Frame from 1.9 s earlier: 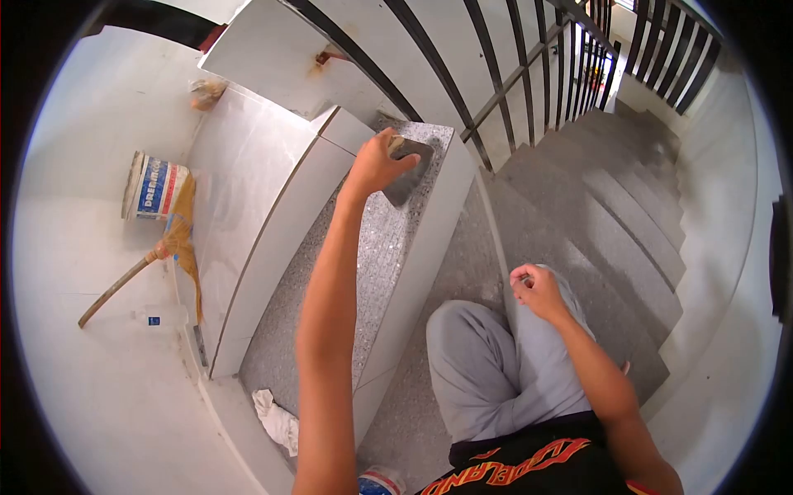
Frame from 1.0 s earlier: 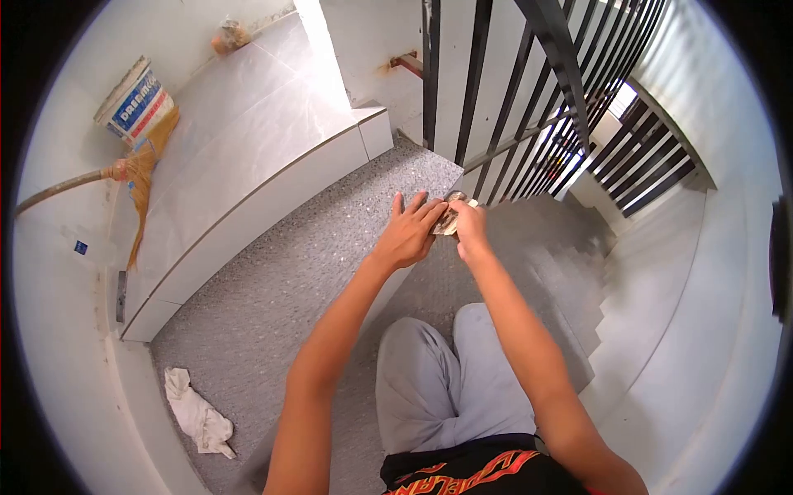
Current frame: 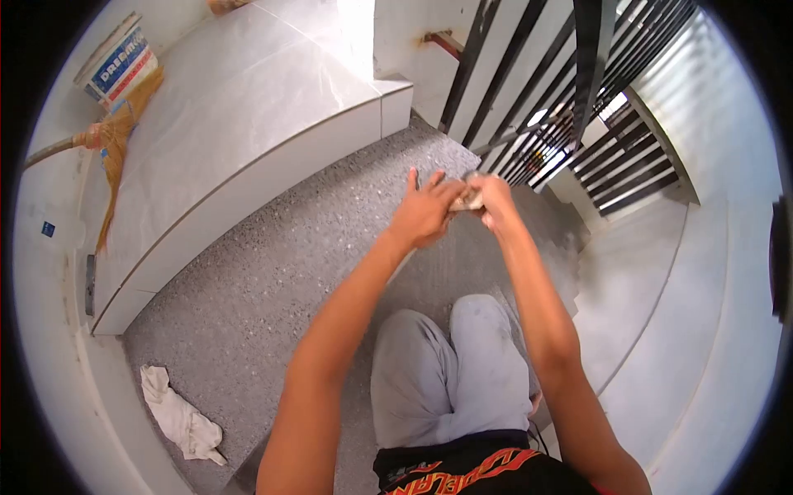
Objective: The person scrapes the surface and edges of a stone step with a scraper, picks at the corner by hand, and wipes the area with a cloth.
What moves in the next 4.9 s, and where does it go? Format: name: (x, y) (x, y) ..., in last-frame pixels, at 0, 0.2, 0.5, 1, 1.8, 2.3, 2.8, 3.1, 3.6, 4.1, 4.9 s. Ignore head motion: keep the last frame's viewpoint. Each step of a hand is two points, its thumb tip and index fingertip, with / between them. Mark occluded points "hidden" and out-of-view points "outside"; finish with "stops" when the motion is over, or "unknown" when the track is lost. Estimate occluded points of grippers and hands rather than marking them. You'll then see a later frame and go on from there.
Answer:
metal scraper with wooden handle: (468, 197) (482, 188) (504, 272) (529, 309) (474, 178) (475, 174) (478, 171) (480, 160) (508, 202) (477, 179) (472, 165)
left hand: (449, 206)/(461, 179) (451, 201)/(444, 161) (444, 203)/(458, 164) (459, 196)/(468, 155) (460, 194)/(475, 164) (458, 183)/(474, 162) (461, 181)/(474, 160) (469, 180)/(451, 135) (475, 196)/(482, 155) (463, 190)/(479, 161) (459, 176)/(471, 151)
right hand: (468, 172)/(463, 174) (489, 170)/(486, 170) (515, 260)/(511, 257) (536, 297)/(533, 292) (478, 161)/(471, 163) (480, 156)/(473, 159) (483, 155)/(475, 157) (492, 145)/(488, 147) (518, 187)/(512, 186) (484, 161)/(473, 162) (474, 146)/(466, 149)

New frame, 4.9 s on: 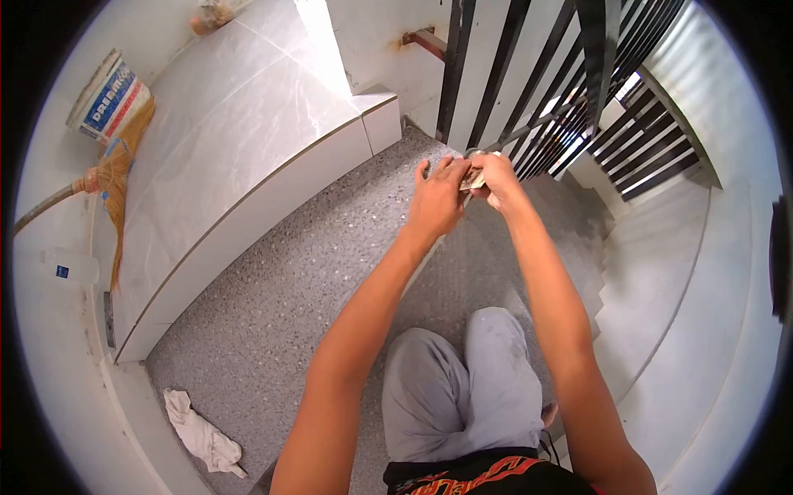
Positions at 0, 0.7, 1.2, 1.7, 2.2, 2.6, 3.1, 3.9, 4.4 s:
metal scraper with wooden handle: (473, 176) (525, 200) (439, 170) (559, 192) (456, 204) (385, 398) (513, 334) (317, 275) (339, 271)
left hand: (460, 190)/(471, 162) (461, 212)/(452, 165) (443, 184)/(439, 151) (506, 298)/(494, 283) (262, 379)/(271, 386) (262, 330)/(231, 323) (454, 361)/(455, 329) (339, 260)/(309, 239) (360, 266)/(335, 243)
right hand: (475, 155)/(466, 158) (536, 185)/(530, 184) (444, 145)/(436, 150) (569, 182)/(565, 176) (446, 194)/(449, 179) (393, 410)/(377, 389) (516, 338)/(519, 321) (466, 385)/(463, 372) (468, 387)/(466, 376)

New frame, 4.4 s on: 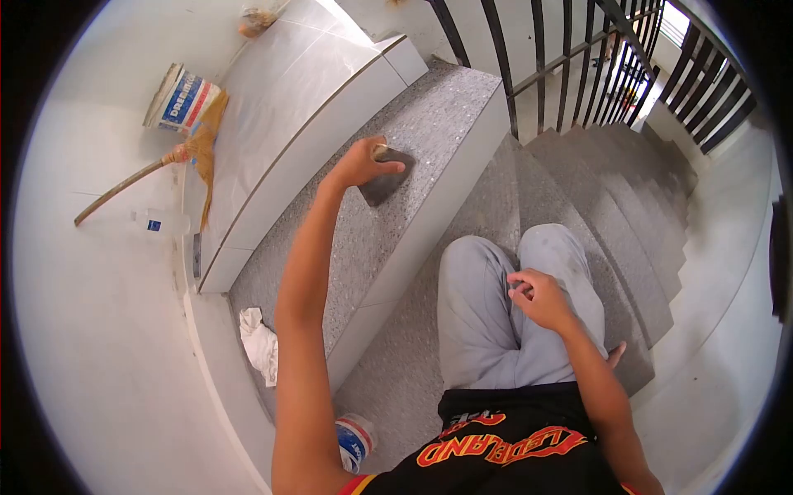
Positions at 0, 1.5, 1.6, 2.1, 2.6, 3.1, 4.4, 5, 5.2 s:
metal scraper with wooden handle: (387, 174) (549, 233) stops
left hand: (402, 167)/(383, 154) (449, 176)/(436, 135) (443, 196)/(435, 156) (421, 159)/(414, 157) (428, 145)/(420, 146) (429, 144)/(423, 143) (451, 143)/(444, 139) (452, 144)/(445, 146) (452, 143)/(444, 145)
right hand: (513, 288)/(511, 277) (542, 238)/(537, 212) (549, 238)/(541, 213) (547, 241)/(536, 215) stops

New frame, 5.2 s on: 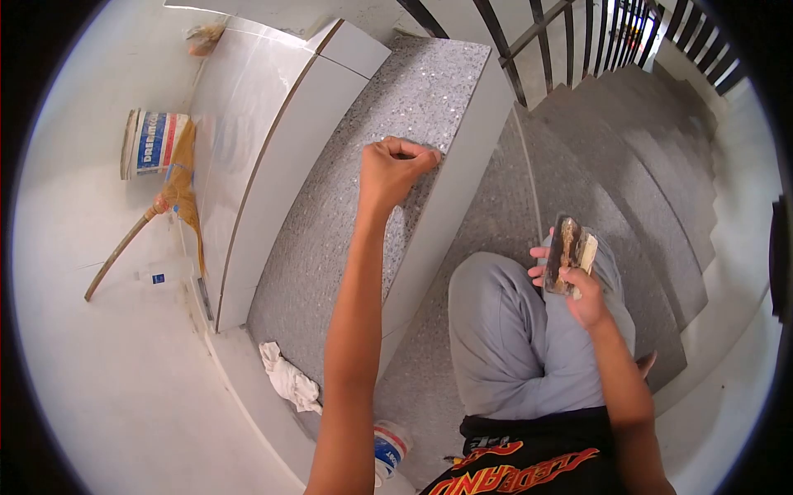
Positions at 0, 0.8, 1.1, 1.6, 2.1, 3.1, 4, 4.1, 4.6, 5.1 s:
left hand: (435, 152)/(426, 155) (433, 153)/(421, 158) (433, 153)/(422, 157) (421, 143)/(412, 143) (433, 161)/(428, 154) (439, 152)/(428, 154) (440, 152)/(428, 154) (427, 148)/(420, 141) (448, 147)/(448, 127) (477, 143)/(456, 99)

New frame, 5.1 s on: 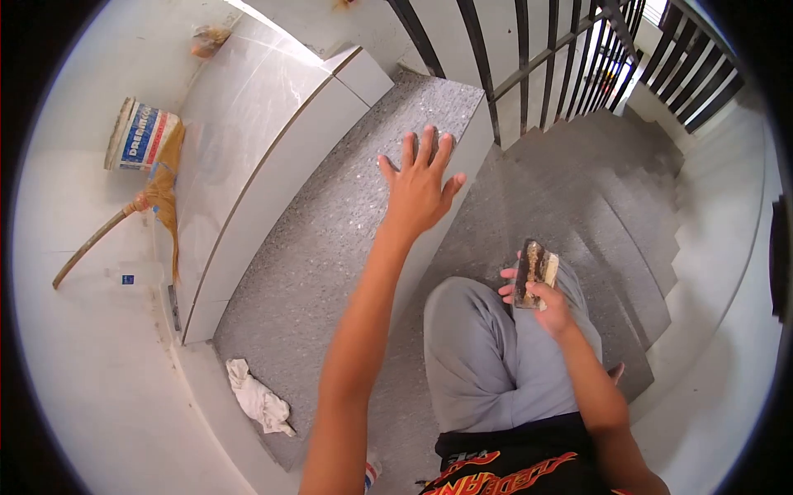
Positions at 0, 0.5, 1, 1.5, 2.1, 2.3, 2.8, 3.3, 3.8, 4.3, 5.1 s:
metal scraper with wooden handle: (534, 275) (535, 274) (503, 181) (487, 128) (484, 123) (483, 122) (478, 108) (473, 101) (446, 93) (549, 123) (392, 213)
left hand: (461, 174)/(447, 135) (488, 126)/(469, 100) (467, 222)/(477, 173) (462, 145)/(477, 116) (457, 138)/(469, 110) (457, 137)/(470, 110) (456, 132)/(467, 104) (457, 119)/(461, 94) (435, 110)/(432, 83) (476, 107)/(430, 71) (368, 213)/(322, 201)
right hand: (531, 281)/(520, 252) (530, 278)/(519, 259) (500, 180)/(498, 171) (482, 111)/(475, 114) (481, 103)/(474, 111) (480, 102)/(472, 109) (472, 89)/(465, 96) (468, 82)/(463, 91) (438, 73)/(437, 80) (550, 106)/(545, 101) (393, 195)/(395, 189)

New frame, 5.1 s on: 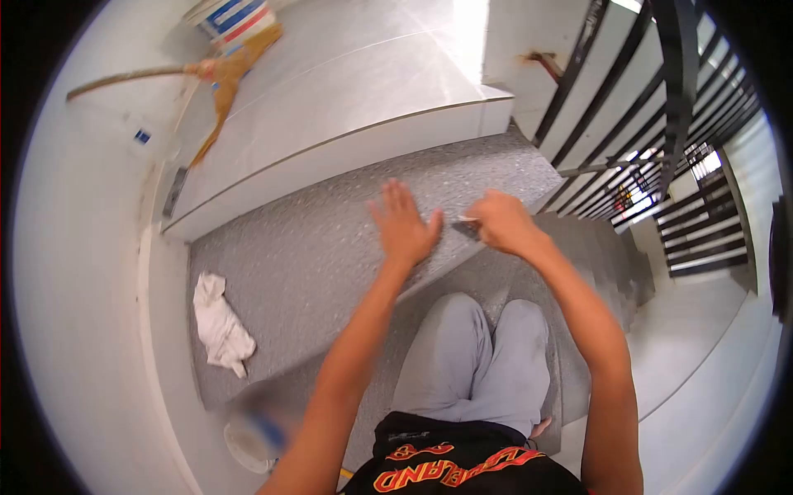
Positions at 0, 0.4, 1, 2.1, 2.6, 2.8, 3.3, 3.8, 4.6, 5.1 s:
metal scraper with wooden handle: (467, 226) (511, 209) (441, 161) (444, 159) (452, 151) (451, 151) (410, 228) (579, 344) (586, 341) (528, 212)
left hand: (441, 214)/(408, 183) (312, 267)/(303, 252) (250, 275)/(232, 266) unknown
right hand: (477, 214)/(478, 211) (516, 211)/(513, 199) (457, 164)/(435, 155) (458, 166)/(434, 152) (463, 159)/(440, 143) (463, 157)/(441, 143) (411, 230)/(391, 219) (580, 346)/(583, 335) (593, 337)/(600, 330) (527, 198)/(530, 192)

